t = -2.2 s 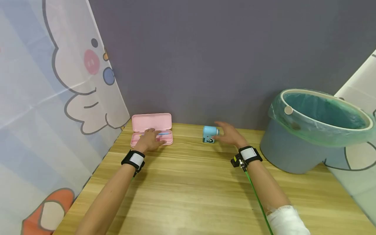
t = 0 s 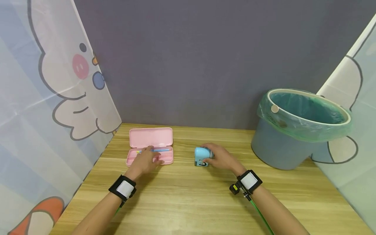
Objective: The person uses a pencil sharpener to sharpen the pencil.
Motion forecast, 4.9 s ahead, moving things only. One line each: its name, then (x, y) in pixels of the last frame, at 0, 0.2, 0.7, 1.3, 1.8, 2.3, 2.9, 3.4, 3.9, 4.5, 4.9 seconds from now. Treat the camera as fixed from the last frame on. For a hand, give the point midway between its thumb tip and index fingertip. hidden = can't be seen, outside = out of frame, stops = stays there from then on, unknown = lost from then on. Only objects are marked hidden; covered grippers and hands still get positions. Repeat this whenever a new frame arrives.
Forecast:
blue pencil: (154, 151) (156, 153) (157, 155) (158, 155) (158, 155) (169, 153) (176, 159) (179, 159) (180, 159) (181, 159) (183, 160)
left hand: (159, 161) (160, 164) (160, 165) (150, 157) (151, 156) (162, 155) (168, 162) (172, 161) (173, 162) (173, 163) (179, 163)
right hand: (202, 156) (202, 161) stops

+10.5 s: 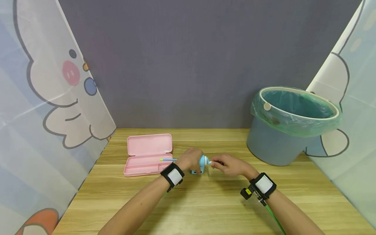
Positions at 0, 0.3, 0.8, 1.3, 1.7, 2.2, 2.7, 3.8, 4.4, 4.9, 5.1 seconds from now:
right hand: (213, 169) (213, 169) (213, 167) (212, 164) (211, 161) (210, 157) (210, 155) (209, 157) (209, 162) (209, 164) (208, 166)

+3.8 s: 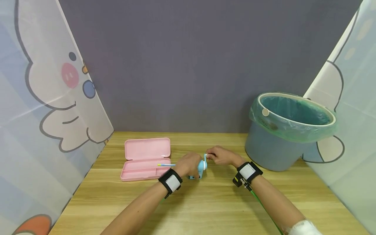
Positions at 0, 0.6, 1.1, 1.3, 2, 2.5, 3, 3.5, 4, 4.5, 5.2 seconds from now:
right hand: (208, 161) (207, 166) (207, 168) (207, 171) (209, 179) (208, 183) (210, 186) (211, 184) (212, 183) (213, 180) (213, 175)

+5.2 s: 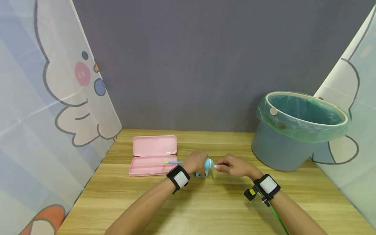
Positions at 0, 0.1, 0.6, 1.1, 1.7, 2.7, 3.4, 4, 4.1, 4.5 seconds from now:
right hand: (219, 173) (219, 173) (218, 167) (218, 165) (216, 159) (214, 157) (214, 160) (214, 161) stops

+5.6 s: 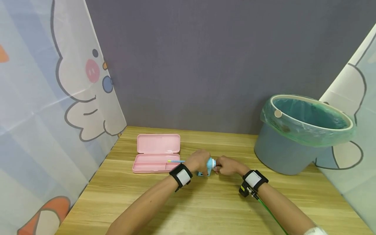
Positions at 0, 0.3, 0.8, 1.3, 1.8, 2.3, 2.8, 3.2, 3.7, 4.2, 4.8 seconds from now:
right hand: (217, 174) (217, 176) (217, 179) (218, 181) (219, 181) (220, 179) (221, 174) (221, 171) (222, 169) (222, 168) (221, 165)

